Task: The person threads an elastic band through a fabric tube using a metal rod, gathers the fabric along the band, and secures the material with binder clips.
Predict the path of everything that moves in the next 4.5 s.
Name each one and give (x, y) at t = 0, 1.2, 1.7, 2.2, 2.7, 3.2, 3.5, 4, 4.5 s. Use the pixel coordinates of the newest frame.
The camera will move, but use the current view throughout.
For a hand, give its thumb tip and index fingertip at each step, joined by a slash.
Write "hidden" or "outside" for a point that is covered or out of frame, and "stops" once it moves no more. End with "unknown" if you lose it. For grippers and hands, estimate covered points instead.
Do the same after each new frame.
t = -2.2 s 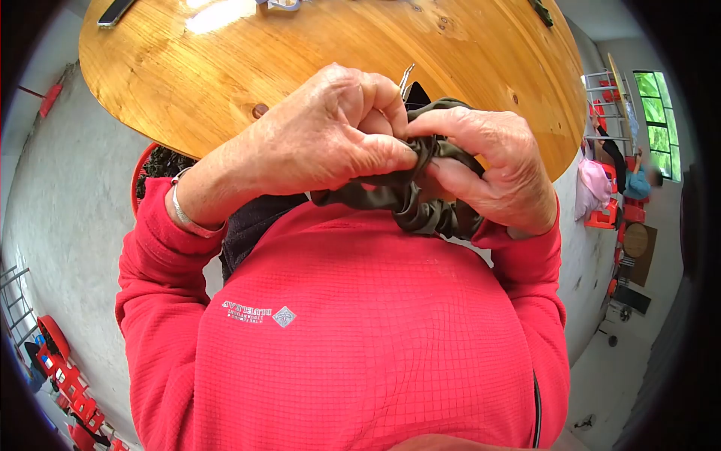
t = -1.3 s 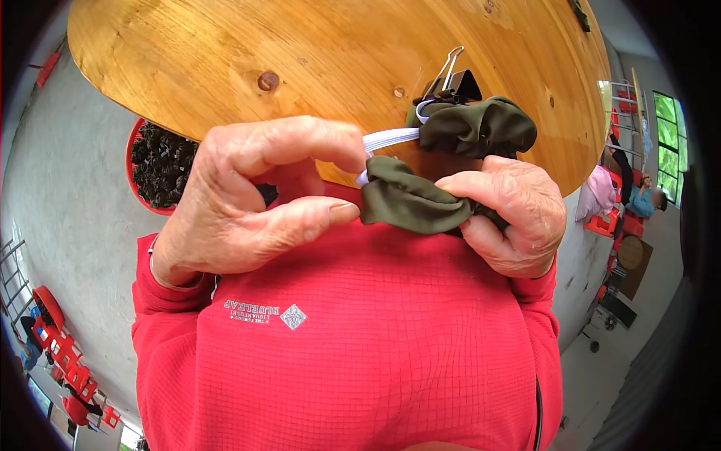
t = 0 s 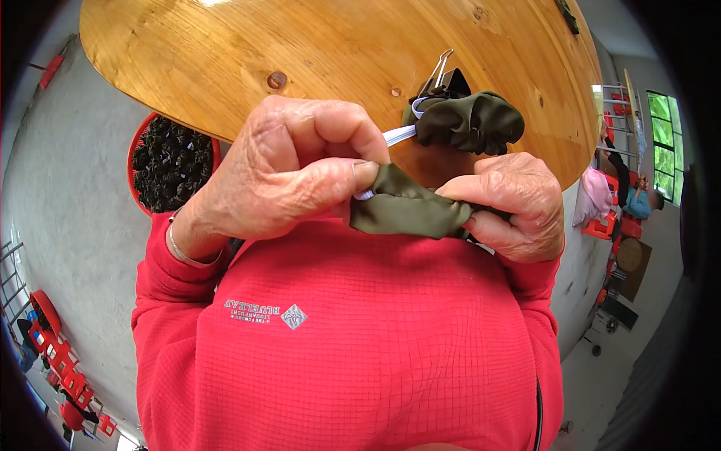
olive green fabric tube: (426, 209) (464, 196) (459, 260) (398, 80) (360, 84) (477, 169) (450, 85) (520, 213) (491, 216)
thin metal rod: hidden (402, 58) (402, 45) outside hidden hidden hidden hidden hidden
white elastic band: (398, 135) hidden hidden hidden hidden hidden hidden hidden outside
left hand: (367, 173)/(372, 170) (434, 77)/(452, 75) outside outside unknown
right hand: (463, 211)/(444, 195) (459, 146)/(440, 161) (474, 176)/(449, 210) (392, 110)/(387, 100) (414, 211)/(426, 185) (536, 89)/(496, 91) (486, 196)/(451, 184) (606, 104)/(538, 104) (505, 198)/(475, 172)

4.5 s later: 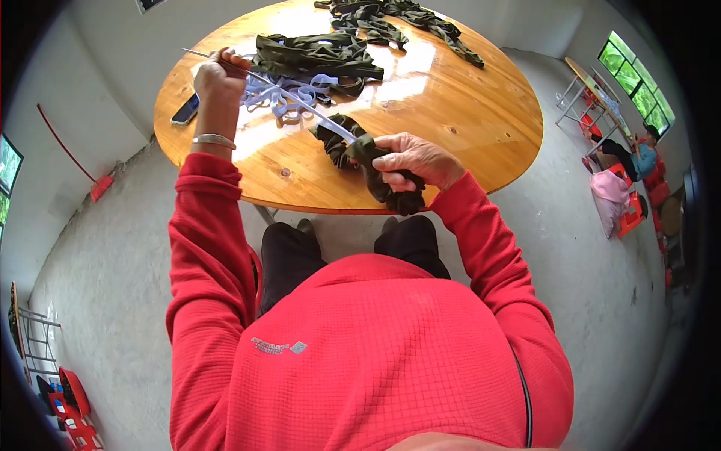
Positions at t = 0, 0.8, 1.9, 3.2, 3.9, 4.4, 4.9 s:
olive green fabric tube: (383, 178) (406, 122) (459, 76) (371, 189) (373, 205) (386, 200) (399, 179)
thin metal rod: (220, 60) (130, 70) outside (291, 150) stops
white elastic band: (310, 108) (274, 78) (327, 20) (328, 182) (326, 187) (344, 196) (339, 184)
left hand: (216, 50)/(222, 52) (114, 65)/(122, 64) outside (293, 148)/(308, 138) (335, 217)/(338, 209) (312, 203)/(322, 189) (308, 190)/(312, 180)
right hand: (376, 162)/(362, 163) (398, 125)/(392, 126) (457, 78)/(453, 84) (366, 200)/(378, 193) (376, 216)/(385, 207) (392, 206)/(395, 196) (409, 183)/(404, 174)

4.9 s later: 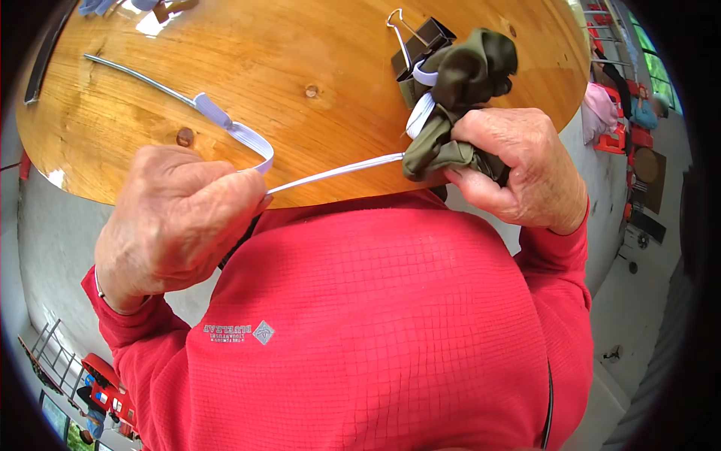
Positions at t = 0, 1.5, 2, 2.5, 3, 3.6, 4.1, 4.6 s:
olive green fabric tube: (445, 152) (445, 201) (469, 160) (455, 145) (479, 164) (559, 117) (611, 84) (611, 84)
thin metal rod: (146, 79) (146, 79) (146, 79) (146, 79) (146, 79) (160, 79) (165, 76) (263, 18)
white elastic band: (315, 178) (382, 203) (356, 166) (374, 158) (344, 108) hidden hidden hidden
left hand: (245, 205)/(250, 194) (364, 217)/(364, 210) (308, 182)/(305, 178) (327, 178)/(330, 184) (400, 187)/(429, 136) (169, 128)/(191, 138) (169, 122)/(192, 132) (70, 90)/(104, 81)
right hand: (465, 169)/(462, 151) (467, 207)/(444, 184) (475, 170)/(464, 150) (474, 146)/(462, 126) (454, 134)/(442, 100) (230, 104)/(235, 63) (263, 103)/(278, 90) (377, 53)/(376, 45)

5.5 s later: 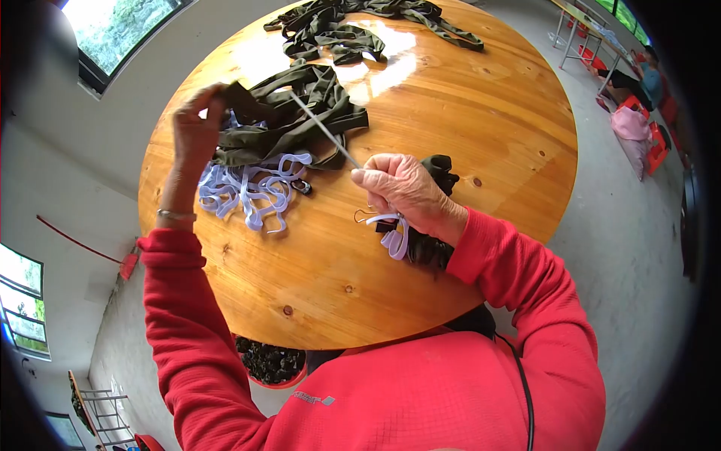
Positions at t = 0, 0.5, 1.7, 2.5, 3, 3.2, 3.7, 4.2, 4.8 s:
olive green fabric tube: (242, 104) (267, 192) (235, 128) (277, 272) (289, 280) (287, 282) (300, 269) (313, 276) (324, 275)
thin metal rod: (332, 135) (325, 145) (357, 82) (309, 247) (328, 319) (329, 323) (309, 246) (306, 231) (322, 228)
white elastic band: (394, 235) (396, 257) (445, 229) (410, 293) (424, 310) (423, 313) (408, 296) (374, 305) (381, 297)
left hand: (218, 98)/(221, 85) (326, 216)/(327, 202) (69, 153)/(78, 141) (244, 263)/(261, 266) (220, 270)/(236, 277) (218, 266)/(231, 271) (215, 277)/(226, 279) (301, 279)/(315, 286) (329, 286)/(339, 292)
right hand: (355, 175)/(364, 188) (347, 224)/(326, 189) (424, 148)/(423, 157) (367, 291)/(383, 278) (392, 331)/(398, 311) (393, 334)/(398, 318) (372, 295)/(367, 285) (337, 293)/(342, 284) (343, 274)/(348, 275)

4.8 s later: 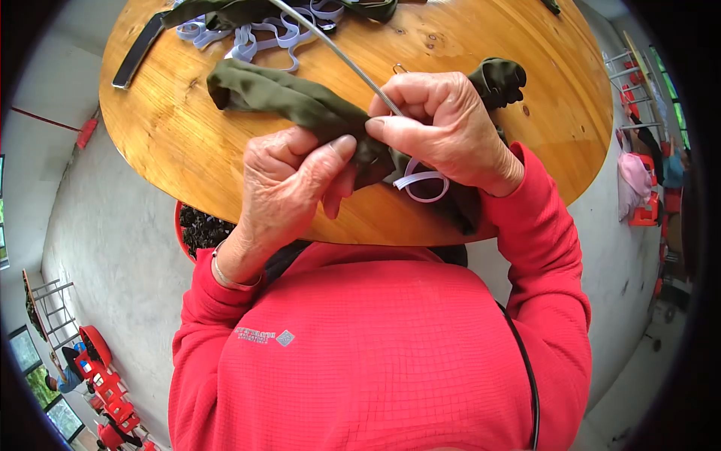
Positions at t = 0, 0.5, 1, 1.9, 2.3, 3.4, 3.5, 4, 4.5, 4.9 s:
olive green fabric tube: (344, 124) (356, 126) (340, 111) (342, 109) (345, 116) (239, 142) (239, 143) (262, 123) (332, 145) (360, 127)
thin metal rod: (351, 65) (368, 62) (392, 58) (365, 62) (356, 62) (362, 166) (362, 167) (366, 171) hidden hidden
white elastic band: (422, 183) (427, 177) (428, 166) (417, 175) (420, 181) (446, 198) (443, 196) (444, 192) (450, 269) (537, 304)
left hand: (348, 143)/(355, 157) (353, 148)/(352, 152) (340, 123)/(341, 154) (337, 129)/(347, 150) (317, 112)/(331, 130) (184, 134)/(198, 115) (193, 136)/(204, 112) (283, 169)/(280, 113) (394, 274)/(403, 258) (261, 65)/(263, 38)
right hand: (376, 130)/(380, 135) (380, 112)/(382, 123) (379, 100)/(382, 102) (371, 119)/(372, 125) (375, 125)/(380, 134) (451, 268)/(455, 260) (450, 267)/(453, 259) (441, 264)/(444, 257) (409, 230)/(412, 201) (506, 273)/(508, 226)

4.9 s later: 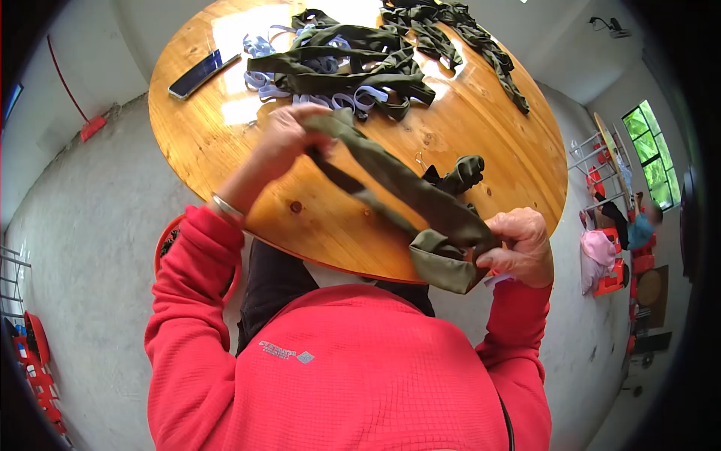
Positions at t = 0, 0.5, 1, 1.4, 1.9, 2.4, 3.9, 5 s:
olive green fabric tube: (394, 180) (357, 189) (305, 162) (363, 222) (363, 235) (351, 190) (353, 183) (372, 232)
white elastic band: (498, 278) (466, 259) (423, 266) (456, 280) (412, 273) (409, 214) (432, 207) (429, 208)
left hand: (330, 130)/(334, 112) (287, 121)/(299, 106) (364, 212)/(369, 210) (294, 199)/(299, 188) (339, 231)/(337, 227) (304, 181)/(311, 173) (263, 157)/(264, 149) (334, 227)/(323, 218)
right hand: (475, 261)/(474, 235) (435, 241)/(437, 229) (391, 239)/(392, 219) (425, 264)/(429, 249) (373, 254)/(375, 247) (446, 213)/(440, 208) (432, 221)/(431, 215) (406, 244)/(415, 246)

